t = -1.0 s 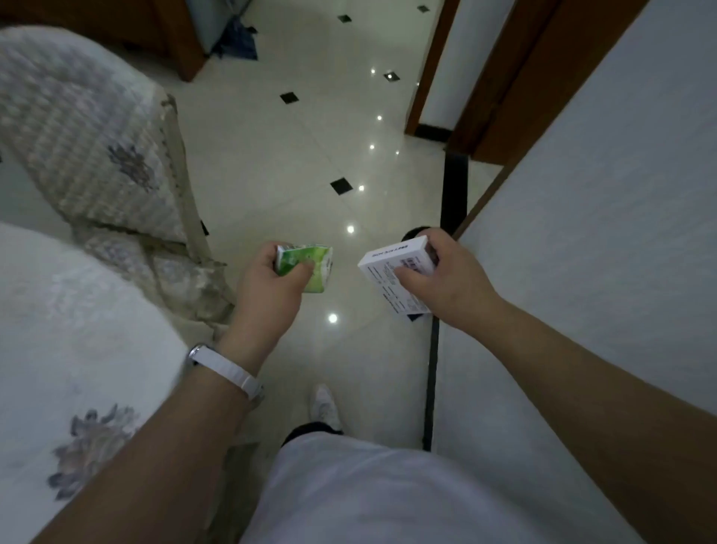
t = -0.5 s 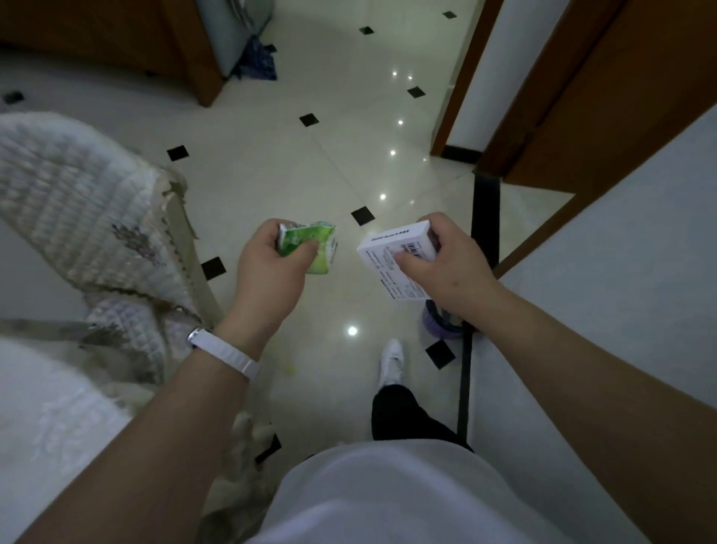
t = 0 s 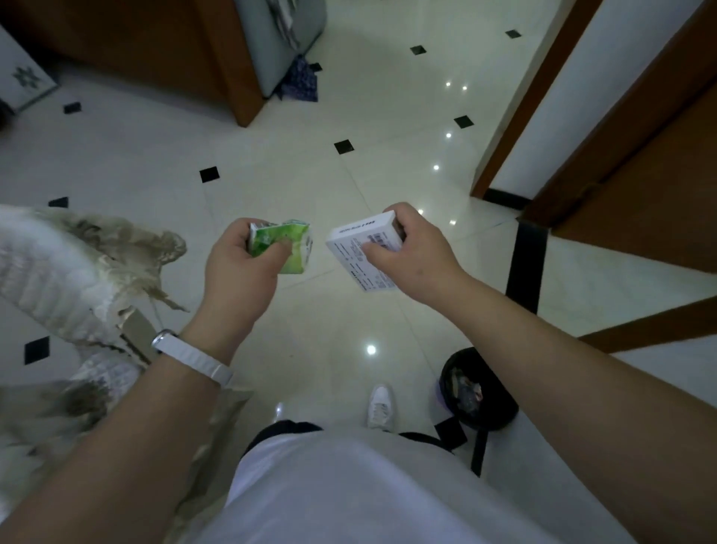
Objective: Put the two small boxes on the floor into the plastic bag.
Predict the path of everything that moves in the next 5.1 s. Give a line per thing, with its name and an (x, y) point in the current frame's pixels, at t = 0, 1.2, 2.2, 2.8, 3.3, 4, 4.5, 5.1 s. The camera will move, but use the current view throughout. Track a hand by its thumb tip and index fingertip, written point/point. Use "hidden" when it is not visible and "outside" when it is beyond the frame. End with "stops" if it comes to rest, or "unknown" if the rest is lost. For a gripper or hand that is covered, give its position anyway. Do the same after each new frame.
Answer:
small green carton: (281, 246) (49, 117) outside outside outside outside outside outside
small white printed box: (366, 249) (77, 76) outside outside outside outside outside outside
left hand: (282, 239)/(278, 238) (37, 107)/(32, 104) outside outside outside outside outside outside
right hand: (367, 242)/(380, 229) (80, 77)/(83, 66) outside outside outside outside outside outside

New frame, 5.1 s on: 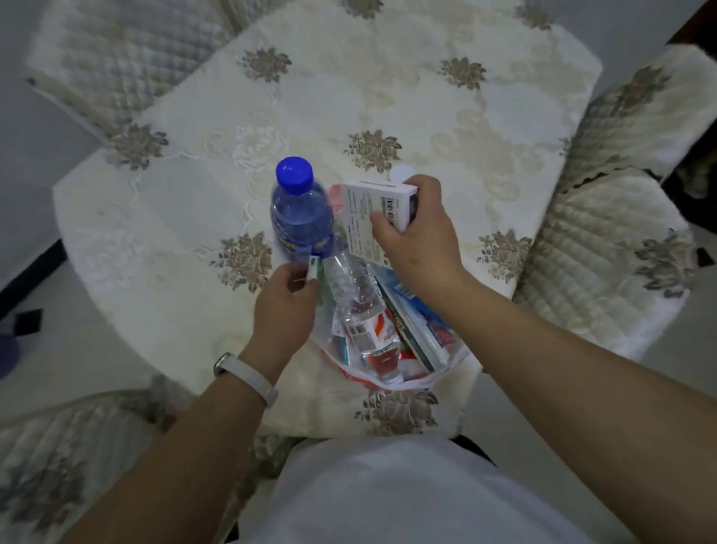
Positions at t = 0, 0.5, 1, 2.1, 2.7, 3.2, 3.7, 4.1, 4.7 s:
small white printed box: (375, 219) (357, 222) stops
light blue drink bottle: (412, 303) (412, 303) (412, 303) (412, 303) (412, 303) (412, 303) (412, 303) (446, 278) (459, 244)
white and red plastic bag: (375, 314) (375, 314) (370, 304) (387, 310) (382, 309) (386, 311) (396, 314) (414, 322) (417, 324)
left hand: (313, 277)/(309, 265) (313, 303)/(298, 304) (298, 309)/(297, 320) (351, 392)/(353, 400) (397, 405)/(380, 388) (398, 406)/(393, 414) (402, 404)/(395, 419) (479, 282)/(430, 238) (503, 244)/(449, 194)
right hand: (375, 210)/(402, 184) (357, 256)/(376, 230) (459, 294)/(472, 280) (492, 335)/(510, 350) (468, 358)/(478, 347) (479, 347)/(486, 347) (489, 357)/(511, 362) (504, 359)/(533, 365) (508, 337)/(529, 351)

